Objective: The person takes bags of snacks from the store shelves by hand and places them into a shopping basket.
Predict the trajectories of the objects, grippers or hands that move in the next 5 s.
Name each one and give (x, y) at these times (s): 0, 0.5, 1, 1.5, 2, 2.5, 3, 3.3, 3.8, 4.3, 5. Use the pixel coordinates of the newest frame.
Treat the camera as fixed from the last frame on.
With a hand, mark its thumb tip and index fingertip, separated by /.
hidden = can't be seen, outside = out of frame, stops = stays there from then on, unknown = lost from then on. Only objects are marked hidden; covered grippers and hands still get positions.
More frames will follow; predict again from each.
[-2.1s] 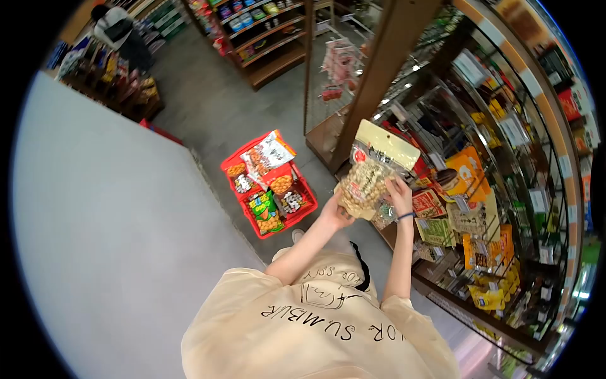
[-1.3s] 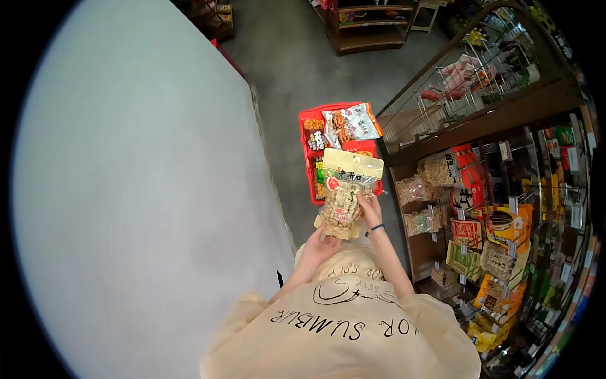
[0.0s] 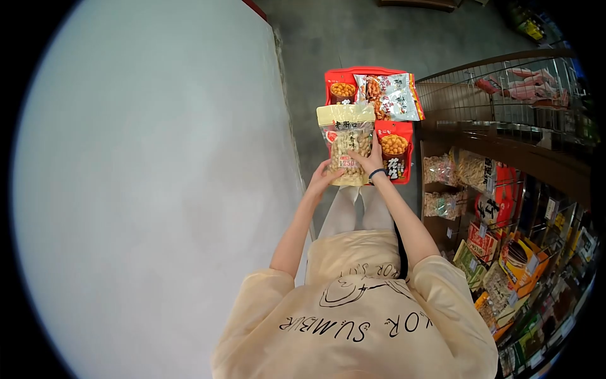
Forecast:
cream and clear bag of peanuts: (348, 144) (347, 142) (348, 143) (347, 142) (348, 144) (363, 159) stops
orange bag of sunflower seeds: (524, 262) (524, 262) (524, 262) (524, 262) (524, 262) (524, 262) (524, 262) (524, 262) (524, 262) (524, 262) (511, 261)
left hand: (342, 171)/(335, 160) (345, 166)/(334, 155) (347, 165)/(335, 152) (347, 163)/(334, 152) (344, 171)/(324, 164) (347, 209)/(344, 199) (370, 240)/(375, 228) (395, 244)/(400, 232) (493, 261)/(498, 248) (527, 269)/(533, 252) (521, 259)/(520, 249)
right hand: (349, 153)/(377, 131) (347, 161)/(365, 135) (349, 161)/(366, 137) (349, 157)/(366, 136) (354, 170)/(369, 155) (406, 234)/(407, 229) (406, 273)/(406, 270) (417, 273)/(418, 268) (445, 288)/(449, 284) (502, 293)/(509, 298) (508, 280)/(508, 277)

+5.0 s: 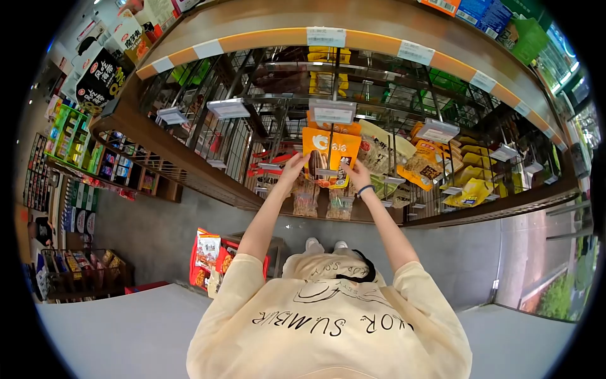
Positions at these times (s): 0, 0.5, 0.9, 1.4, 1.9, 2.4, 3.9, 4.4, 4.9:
orange bag of sunflower seeds: (329, 158) (324, 179) (324, 195) (325, 204) (325, 217) (321, 247) (193, 305) (195, 281) (200, 274)
left hand: (308, 156)/(307, 155) (301, 173)/(304, 175) (301, 192)/(304, 195) (301, 201)/(305, 202) (302, 218)/(306, 220) (301, 259)/(306, 258) (193, 328)/(196, 323) (188, 298)/(192, 294) (193, 289)/(196, 287)
right hand: (343, 163)/(345, 159) (340, 182)/(340, 179) (342, 196)/(340, 192) (344, 203)/(342, 200) (342, 213)/(340, 211) (336, 239)/(333, 236) (196, 308)/(199, 306) (202, 281)/(206, 279) (204, 272)/(211, 273)

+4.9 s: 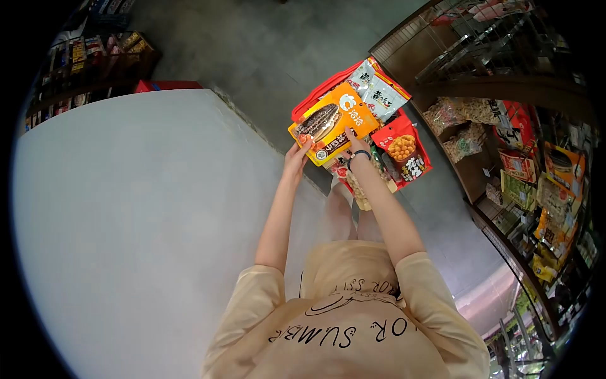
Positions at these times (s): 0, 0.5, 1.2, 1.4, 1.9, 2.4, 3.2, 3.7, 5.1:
orange bag of sunflower seeds: (563, 167) (563, 167) (563, 167) (563, 167) (563, 167) (563, 167) (563, 167) (563, 167) (551, 177)
left hand: (310, 142)/(308, 137) (312, 136)/(308, 134) (312, 151)/(302, 147) (316, 173)/(310, 165) (348, 230)/(347, 220) (434, 259)/(434, 247) (455, 262)/(459, 250) (519, 220)/(521, 212) (565, 179)/(561, 177)
right hand: (347, 128)/(349, 132) (347, 122)/(352, 127) (347, 138)/(343, 140) (339, 161)/(335, 160) (408, 228)/(407, 224) (427, 271)/(426, 269) (456, 254)/(455, 250) (523, 223)/(526, 219) (552, 199)/(550, 196)

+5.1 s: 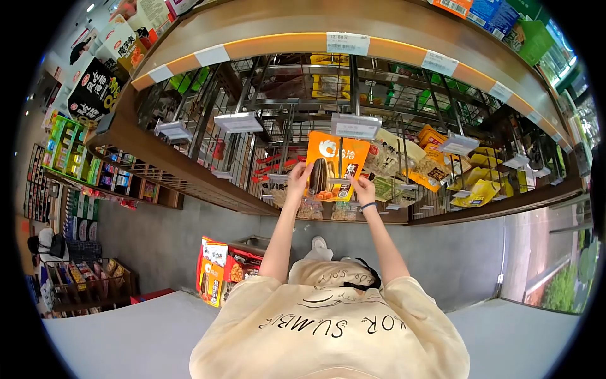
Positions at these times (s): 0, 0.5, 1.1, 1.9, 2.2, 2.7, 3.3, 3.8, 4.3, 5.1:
orange bag of sunflower seeds: (334, 167) (331, 199) (327, 241) (291, 296) (256, 286) (211, 274) (206, 260) (214, 262) stops
left hand: (311, 166)/(313, 167) (306, 201)/(308, 203) (305, 250)/(307, 250) (269, 316)/(272, 312) (235, 309)/(239, 306) (202, 300)/(203, 295) (205, 282)/(205, 284) (212, 283)/(211, 286) (214, 283)/(212, 287) (218, 295)/(212, 295)
right hand: (350, 178)/(349, 178) (347, 211)/(346, 210) (350, 243)/(346, 245) (299, 279)/(301, 279) (277, 274)/(275, 264) (224, 259)/(225, 254) (208, 247)/(210, 240) (219, 247)/(221, 239) (219, 247)/(219, 238) (235, 238)/(234, 228)

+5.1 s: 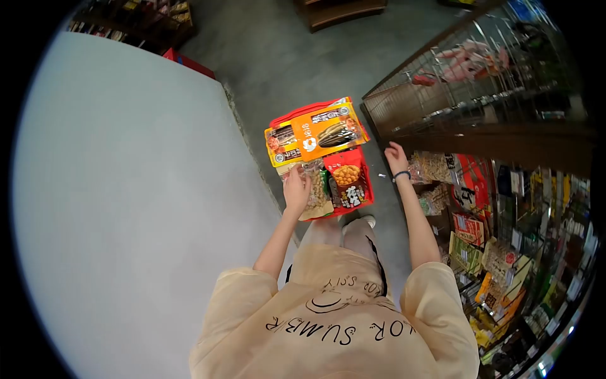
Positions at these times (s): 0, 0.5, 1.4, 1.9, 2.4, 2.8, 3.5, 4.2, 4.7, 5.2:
cream and clear bag of sunflower seeds: (506, 265) (506, 265) (506, 265) (506, 265) (498, 267) (492, 264) (489, 272) (479, 288) (470, 299) (465, 300)
left hand: (308, 176)/(300, 167) (388, 251)/(388, 248) (412, 283)/(414, 277) (490, 259)/(497, 248) (512, 271)/(513, 257) (499, 274)/(502, 258) (493, 278)/(493, 270) (484, 290)/(484, 284) (475, 304)/(474, 298) (467, 306)/(466, 299)
right hand: (386, 151)/(393, 142) (389, 273)/(387, 273) (419, 287)/(418, 283) (486, 282)/(488, 283) (497, 283)/(497, 282) (484, 278)/(490, 277) (482, 291)/(482, 288) (476, 310)/(478, 305) (466, 318)/(468, 314) (460, 320)/(464, 314)

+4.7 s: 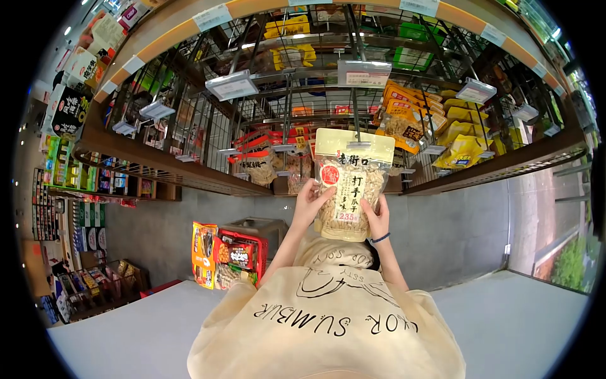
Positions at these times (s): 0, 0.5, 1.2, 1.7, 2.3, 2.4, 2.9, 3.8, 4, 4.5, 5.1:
cream and clear bag of sunflower seeds: (350, 186) (347, 194) (295, 243) (240, 269) (196, 287) (192, 282) (198, 267) stops
left hand: (332, 190)/(324, 191) (329, 203)/(321, 202) (283, 268)/(280, 261) (241, 309)/(244, 302) (191, 308)/(191, 304) (186, 303)/(188, 300) (195, 288)/(196, 285) (197, 282)/(198, 282) (199, 281)/(198, 283) (198, 286)/(200, 289) (228, 315)/(227, 312)
right hand: (363, 202)/(367, 194) (361, 210)/(364, 201) (312, 245)/(310, 238) (254, 271)/(255, 263) (202, 294)/(207, 286) (197, 289)/(205, 283) (204, 274)/(212, 267) (207, 271)/(215, 265) (205, 270)/(216, 265) (210, 276)/(219, 269) (241, 299)/(244, 294)

